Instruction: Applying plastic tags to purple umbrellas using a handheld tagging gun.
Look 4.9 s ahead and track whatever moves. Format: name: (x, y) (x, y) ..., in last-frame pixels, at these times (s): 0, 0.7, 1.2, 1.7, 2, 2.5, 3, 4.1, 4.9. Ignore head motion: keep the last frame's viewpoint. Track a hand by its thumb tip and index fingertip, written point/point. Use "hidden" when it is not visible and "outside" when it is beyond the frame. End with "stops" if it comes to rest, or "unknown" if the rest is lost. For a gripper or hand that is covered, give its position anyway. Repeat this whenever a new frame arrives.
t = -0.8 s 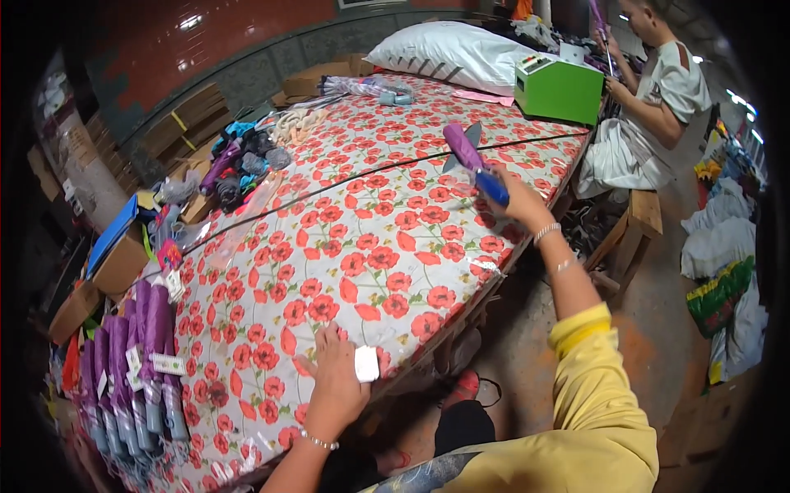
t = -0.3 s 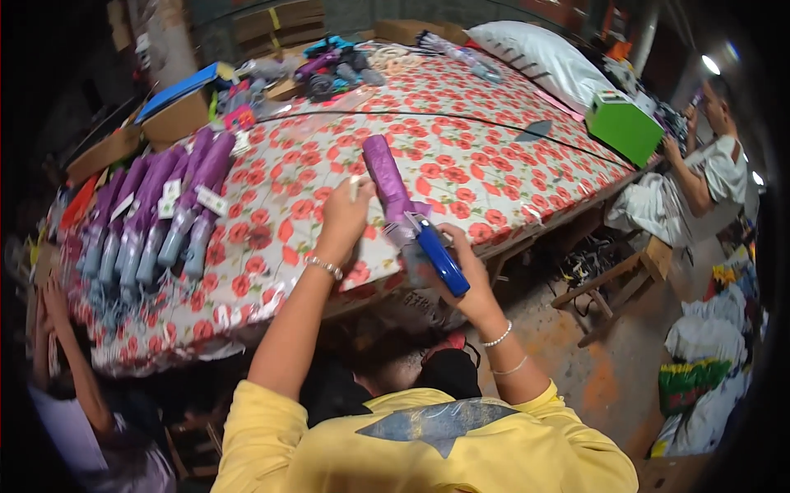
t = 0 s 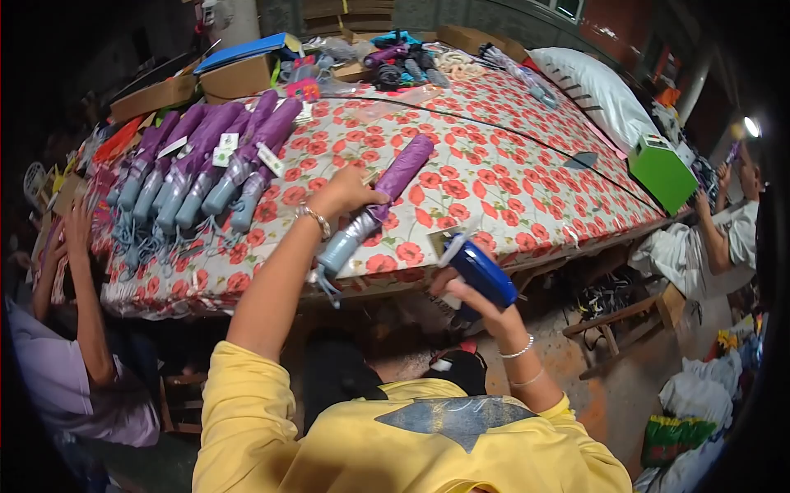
purple folded umbrella: (377, 203) (375, 201) (393, 229) (391, 230) (391, 230) (398, 228) (395, 225) (355, 221) (358, 222)
blue tagging gun: (479, 271) (474, 264) (450, 261) (425, 272) (422, 273) (406, 267) (406, 268) (475, 364) (471, 364)
stack of white paper tags: (416, 177) (393, 186) (391, 210) (369, 220) (365, 214) (359, 238) (350, 232) (300, 227) (300, 228)
left hand: (387, 198)/(374, 191) (384, 206)/(382, 204) (397, 236)/(386, 226) (376, 230)/(363, 230) (372, 227)/(359, 229) (358, 252)/(363, 224) (357, 239)/(358, 227) (312, 246)/(314, 211) (315, 252)/(317, 216)
right hand: (453, 288)/(459, 246) (453, 261)/(429, 265) (441, 262)/(420, 259) (406, 283)/(395, 283) (401, 287)/(394, 285) (383, 281)/(385, 258) (389, 286)/(383, 277) (458, 379)/(464, 344) (453, 379)/(458, 344)

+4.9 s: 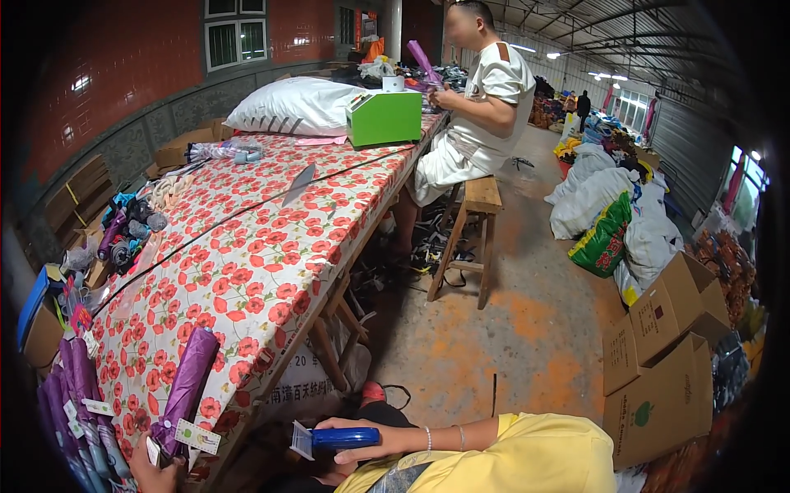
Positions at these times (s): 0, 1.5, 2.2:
purple folded umbrella: (176, 413) (176, 424) (148, 446)
stack of white paper tags: (153, 452) (160, 476) (146, 488)
left hand: (177, 460)/(153, 434) (184, 483)/(165, 469) outside/(141, 480)

